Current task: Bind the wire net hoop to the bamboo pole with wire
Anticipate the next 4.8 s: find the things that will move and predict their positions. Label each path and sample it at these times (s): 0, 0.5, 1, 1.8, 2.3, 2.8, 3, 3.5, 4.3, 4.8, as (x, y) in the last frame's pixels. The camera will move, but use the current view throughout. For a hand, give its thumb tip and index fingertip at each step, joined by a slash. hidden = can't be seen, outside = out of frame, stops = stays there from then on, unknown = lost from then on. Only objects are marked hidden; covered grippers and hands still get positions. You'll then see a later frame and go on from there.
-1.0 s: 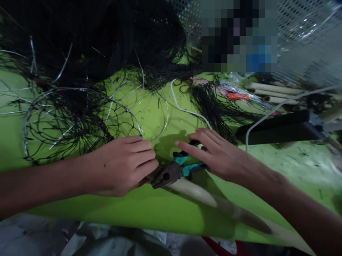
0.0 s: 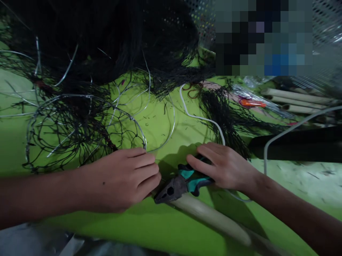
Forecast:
green and black pliers: (185, 182) (180, 173) (176, 164) (285, 93) (262, 120) (236, 115) (233, 113) (256, 123) (206, 159) (203, 176)
bamboo pole with wire net hoop: (224, 225) (222, 231) (231, 240) (241, 247) (244, 249) (244, 247) (243, 245) (247, 249) (216, 222) (222, 226)
left hand: (152, 183)/(153, 178) (150, 188)/(150, 178) (149, 190)/(149, 178) (165, 194)/(174, 182) (174, 192)/(167, 179) (175, 187)/(163, 178) (175, 187)/(163, 176) (169, 184)/(169, 184) (145, 188)/(151, 157) (143, 187)/(147, 169)
right hand: (198, 162)/(188, 157) (210, 166)/(184, 150) (210, 159)/(182, 146) (259, 115)/(232, 107) (245, 136)/(226, 131) (225, 133)/(206, 131) (223, 132)/(205, 129) (231, 151)/(220, 144) (224, 177)/(207, 162) (230, 188)/(205, 174)

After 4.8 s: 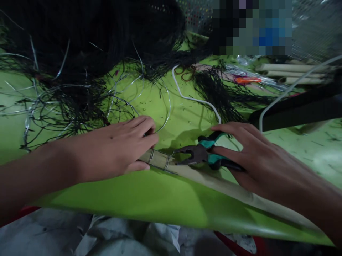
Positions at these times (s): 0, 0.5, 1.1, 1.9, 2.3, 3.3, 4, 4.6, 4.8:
green and black pliers: (206, 153) (192, 158) (190, 160) (191, 165) (193, 166) (196, 165) (192, 166) stops
bamboo pole with wire net hoop: (227, 188) (216, 183) (217, 179) (214, 178) (216, 179) (214, 178) (216, 181) (218, 180) (219, 181)
left hand: (148, 166)/(150, 150) (149, 157)/(152, 153) (145, 152)/(153, 149) (155, 152)/(155, 154) (154, 159)/(158, 156) (153, 163)/(157, 158) (159, 163)/(159, 158) (148, 165)/(156, 161) (147, 168)/(155, 164)
right hand: (234, 160)/(208, 151) (227, 160)/(204, 153) (213, 151)/(187, 135) (205, 150)/(189, 140) (207, 148)/(189, 140) (204, 150)/(189, 140) (201, 148)/(188, 139) (202, 147)/(190, 139) (203, 147)/(191, 139)

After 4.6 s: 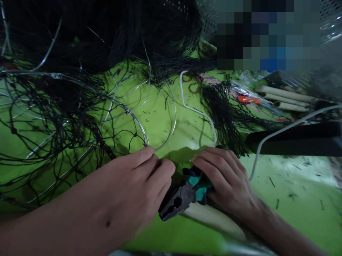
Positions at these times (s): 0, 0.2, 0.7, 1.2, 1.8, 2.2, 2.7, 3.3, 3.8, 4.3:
green and black pliers: (192, 189) (192, 188) (191, 189) (180, 172) (242, 156) outside outside (292, 138) (291, 137) (291, 133)
bamboo pole with wire net hoop: (227, 224) (228, 223) (233, 229) (235, 234) (241, 234) (253, 248) (233, 223) (224, 215) (223, 213) (222, 212)
left hand: (147, 191)/(155, 185) (145, 194)/(153, 187) (150, 190)/(153, 187) (142, 182)/(148, 175) (141, 189)/(153, 164) (173, 201)/(173, 189) (176, 184)/(169, 184) (177, 180)/(167, 178) unknown
right hand: (204, 169)/(193, 160) (205, 169)/(193, 159) (196, 171)/(195, 168) (202, 169)/(190, 153) (253, 169)/(238, 137) outside/(286, 123) outside/(331, 147) (257, 136)/(260, 142) (255, 135)/(260, 141) (254, 135)/(252, 139)

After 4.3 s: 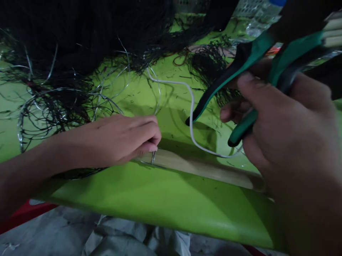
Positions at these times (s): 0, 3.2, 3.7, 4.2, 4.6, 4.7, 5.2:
green and black pliers: (275, 46) (176, 123) (173, 120) (164, 122) (149, 124) (151, 125) hidden
bamboo pole with wire net hoop: (216, 171) (224, 170) (226, 172) (225, 170) (225, 168) (221, 166) (281, 189)
left hand: (154, 144)/(149, 148) (145, 170)/(144, 141) (145, 165)/(140, 146) (144, 164)/(140, 146) (145, 163)/(140, 146) (145, 161)/(142, 144) (164, 171)/(178, 141)

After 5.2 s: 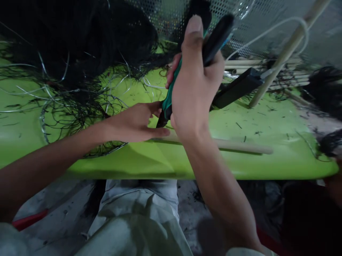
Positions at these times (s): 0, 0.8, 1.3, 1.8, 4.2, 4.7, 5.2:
green and black pliers: (168, 105) (181, 84) (176, 98) (179, 105) (168, 110) stops
bamboo pole with wire net hoop: (219, 144) (196, 143) (196, 143) (196, 143) (194, 145) (191, 142) (185, 140)
left hand: (168, 129)/(171, 119) (160, 113)/(164, 92) (159, 110)/(166, 99) (170, 106)/(169, 100) (157, 141)/(152, 134) (158, 140)/(153, 134) (158, 140)/(155, 131)
right hand: (193, 16)/(187, 55) outside/(200, 2) (250, 1)/(202, 32) (246, 23)/(203, 76) outside/(183, 63) (188, 31)/(185, 62) (177, 10)/(176, 58)

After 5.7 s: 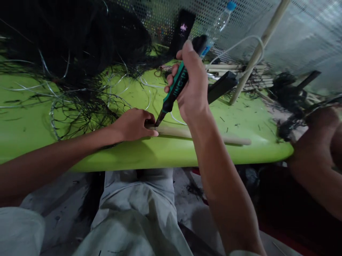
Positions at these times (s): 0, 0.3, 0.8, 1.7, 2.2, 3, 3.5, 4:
green and black pliers: (167, 103) (170, 102) (174, 100) (169, 102) (167, 101) (167, 104) (167, 105) (171, 95)
bamboo pole with wire net hoop: (187, 134) (190, 133) (189, 131) (188, 130) (187, 130) (187, 131) (203, 132) (190, 132)

